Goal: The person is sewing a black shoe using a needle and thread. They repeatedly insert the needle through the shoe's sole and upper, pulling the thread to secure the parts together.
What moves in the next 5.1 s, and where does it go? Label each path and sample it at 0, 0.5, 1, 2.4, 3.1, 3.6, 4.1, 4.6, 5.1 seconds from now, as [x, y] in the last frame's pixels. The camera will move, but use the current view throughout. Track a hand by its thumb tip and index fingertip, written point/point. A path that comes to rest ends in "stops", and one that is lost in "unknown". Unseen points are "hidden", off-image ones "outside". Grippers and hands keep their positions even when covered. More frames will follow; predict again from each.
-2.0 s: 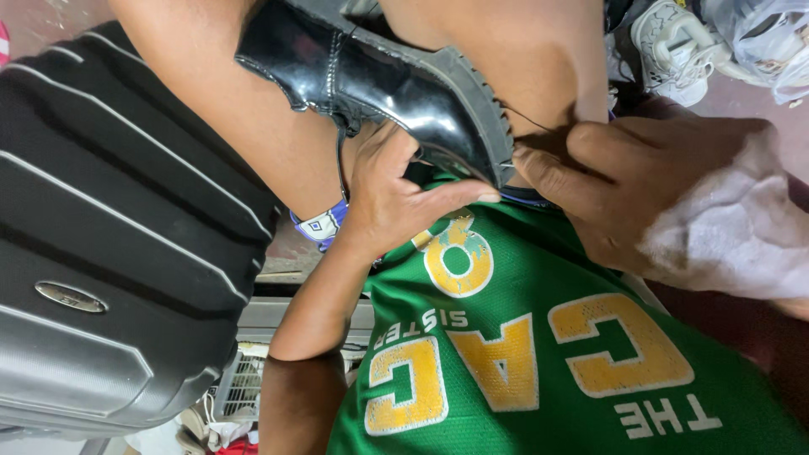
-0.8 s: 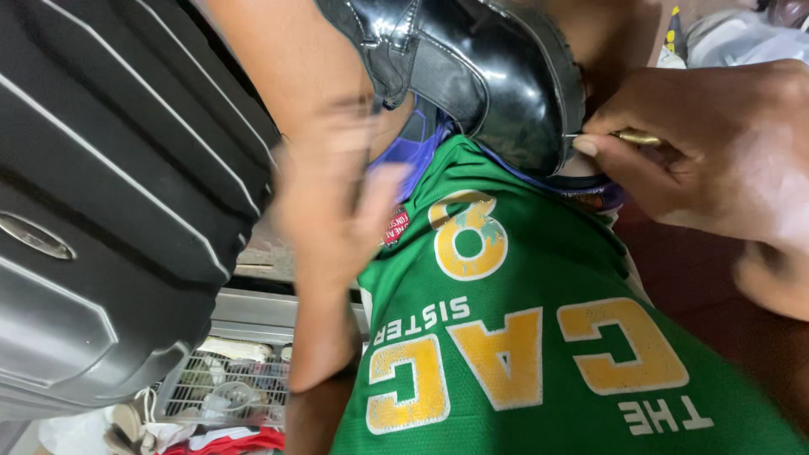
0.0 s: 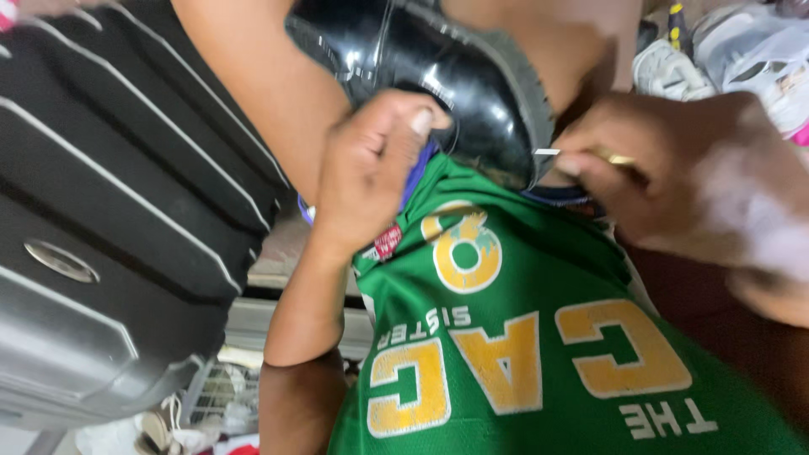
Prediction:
black leather shoe: [427, 73] [418, 78] [423, 80] [419, 49] [422, 60] [411, 64] [417, 76] [422, 67] [430, 75]
brass-handled sewing awl: [604, 158] [537, 164] [547, 153] [628, 124] [664, 140] [663, 147] [663, 155] [590, 131] [609, 129]
black thread: hidden hidden hidden [554, 134] [549, 199] [546, 217] [570, 152] [565, 143] [264, 150]
left hand: [415, 128]/[427, 133] [445, 154]/[430, 163] [450, 150]/[420, 158] [535, 154]/[529, 137] [535, 204]/[539, 91] [571, 214]/[516, 42] [419, 148]/[430, 115] [403, 134]/[361, 166] [215, 133]/[236, 181]
right hand: [562, 163]/[567, 153] [569, 193]/[566, 179] [588, 163]/[585, 165] [580, 145]/[639, 139] [596, 196]/[601, 187] [573, 144]/[558, 134] [639, 152]/[604, 96] [511, 175]/[536, 89] [534, 152]/[565, 79]

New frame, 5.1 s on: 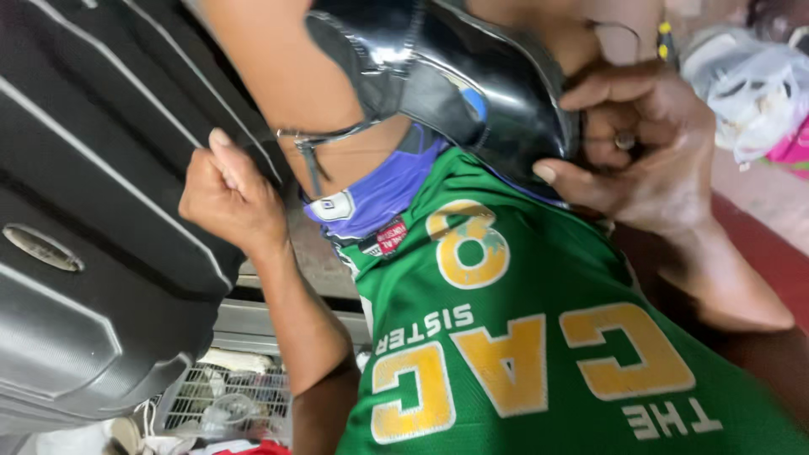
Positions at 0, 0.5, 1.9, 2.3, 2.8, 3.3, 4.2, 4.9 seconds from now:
black leather shoe: [453, 73] [444, 72] [426, 79] [428, 81] [432, 94] [427, 106] [526, 78] [515, 169]
brass-handled sewing awl: [623, 140] [605, 135] [642, 179] [625, 169] [588, 176] [593, 148] [482, 84] hidden
black thread: [265, 142] [581, 138] [553, 116] [568, 88] hidden hidden hidden hidden
left hand: [214, 121]/[232, 173] [417, 167]/[426, 124] [427, 109]/[389, 147] [425, 133]/[426, 135] [467, 159]/[420, 166] [464, 156]/[435, 165] [394, 295]/[400, 286] [387, 282]/[361, 267]
right hand: [546, 159]/[582, 88] [529, 160]/[552, 84] [584, 239]/[576, 103] [576, 198]/[579, 197] [540, 173]/[570, 198] [547, 110]/[558, 150] [621, 41]/[524, 26] [579, 169]/[511, 107]

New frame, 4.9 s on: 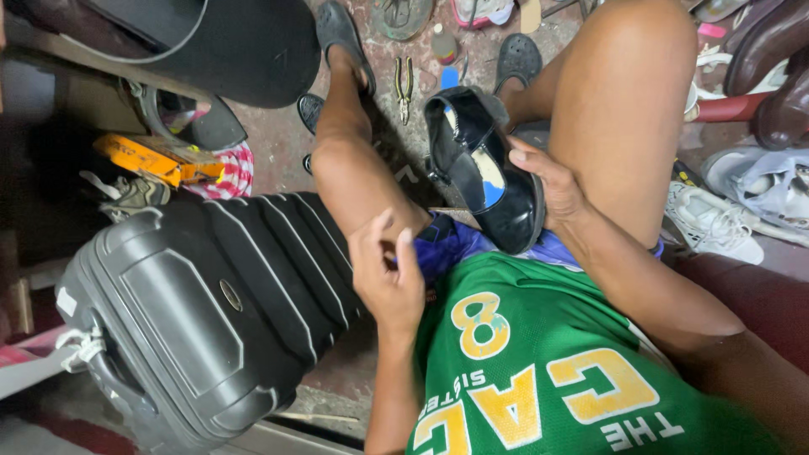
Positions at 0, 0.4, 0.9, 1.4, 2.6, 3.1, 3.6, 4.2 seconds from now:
black leather shoe: [483, 167] [458, 157] [454, 134] [455, 109] [472, 123] [460, 128] [433, 122] [436, 115]
black thread: hidden [459, 111] hidden hidden [379, 166] [368, 151] [355, 134] hidden
left hand: [406, 229]/[387, 209] [397, 175]/[406, 178] [338, 98]/[356, 98] [353, 129]/[334, 110] [363, 187]/[334, 167] [538, 91]/[526, 80] [619, 21]/[613, 12] [459, 149]/[431, 145]
right hand: [517, 154]/[478, 141] [483, 145]/[459, 135] [478, 113]/[451, 112] [471, 82]/[452, 80] [500, 97]/[477, 94] [487, 112]/[487, 94] [430, 124]/[430, 95] [449, 85]/[440, 75]

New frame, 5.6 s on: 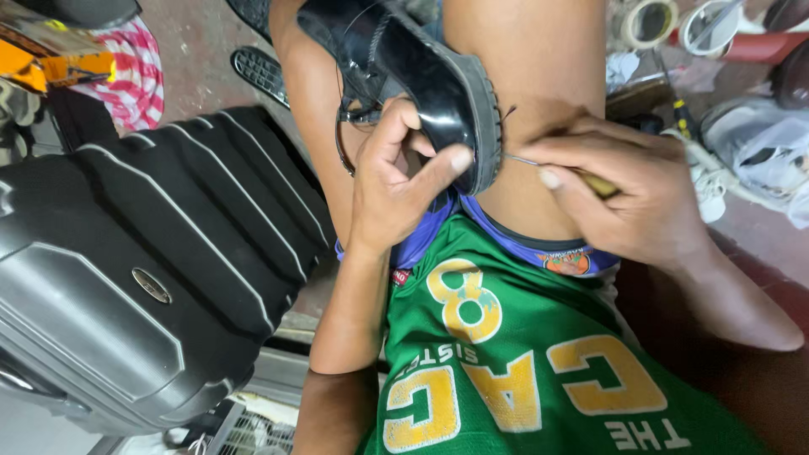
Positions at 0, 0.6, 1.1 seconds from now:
brass-handled sewing awl: [579, 176] [525, 155] [545, 165]
left hand: [468, 160]/[442, 140] [485, 189]/[459, 117] [496, 193]/[468, 120]
right hand: [546, 167]/[534, 148] [545, 160]/[514, 142] [553, 163]/[522, 145]

